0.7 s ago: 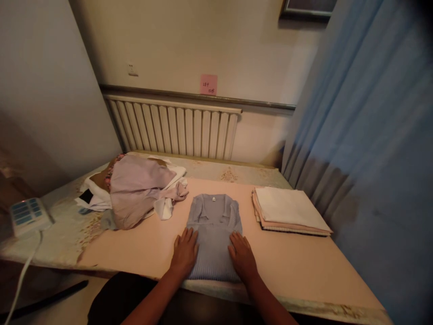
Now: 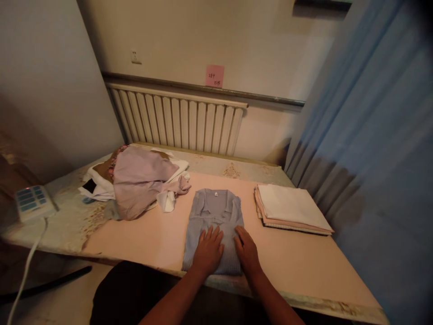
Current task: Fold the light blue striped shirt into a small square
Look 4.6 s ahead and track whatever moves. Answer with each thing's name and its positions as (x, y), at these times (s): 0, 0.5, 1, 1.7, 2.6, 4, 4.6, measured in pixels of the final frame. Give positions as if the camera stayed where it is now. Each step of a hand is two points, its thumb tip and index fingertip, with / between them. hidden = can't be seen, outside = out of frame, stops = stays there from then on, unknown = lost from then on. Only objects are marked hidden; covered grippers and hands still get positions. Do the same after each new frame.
left hand: (221, 244)/(224, 232) (220, 249)/(224, 233) (217, 244)/(222, 232) (215, 242)/(217, 230) (208, 237)/(210, 227) stops
right hand: (236, 237)/(233, 227) (214, 245)/(209, 232) (218, 242)/(214, 230) (222, 244)/(219, 232) (225, 244)/(223, 232) stops

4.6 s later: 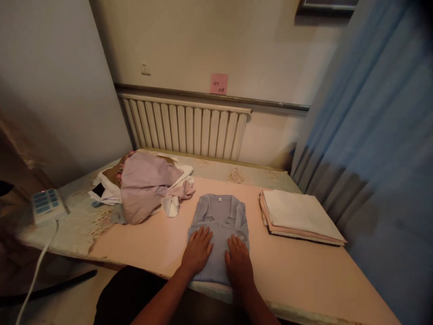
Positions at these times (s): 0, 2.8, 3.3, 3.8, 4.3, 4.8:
left hand: (212, 244)/(213, 233) (217, 273)/(223, 255) (209, 252)/(213, 238) (199, 284)/(205, 250) (192, 268)/(201, 249) (185, 249)/(204, 236)
right hand: (229, 252)/(228, 240) (231, 250)/(228, 237) (228, 253)/(228, 238) (235, 284)/(232, 259) (246, 277)/(235, 256) (243, 253)/(233, 242)

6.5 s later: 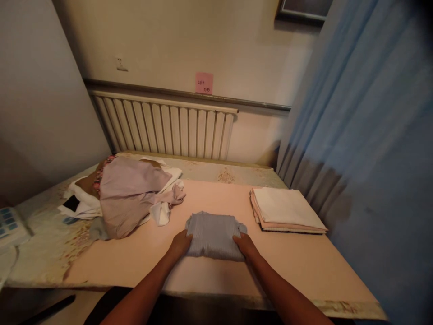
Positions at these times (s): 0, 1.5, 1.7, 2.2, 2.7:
light blue ribbed shirt: (216, 236) (212, 244) stops
left hand: (191, 233)/(191, 236) (219, 246)/(218, 232) stops
right hand: (232, 234)/(230, 237) (239, 244)/(237, 247) stops

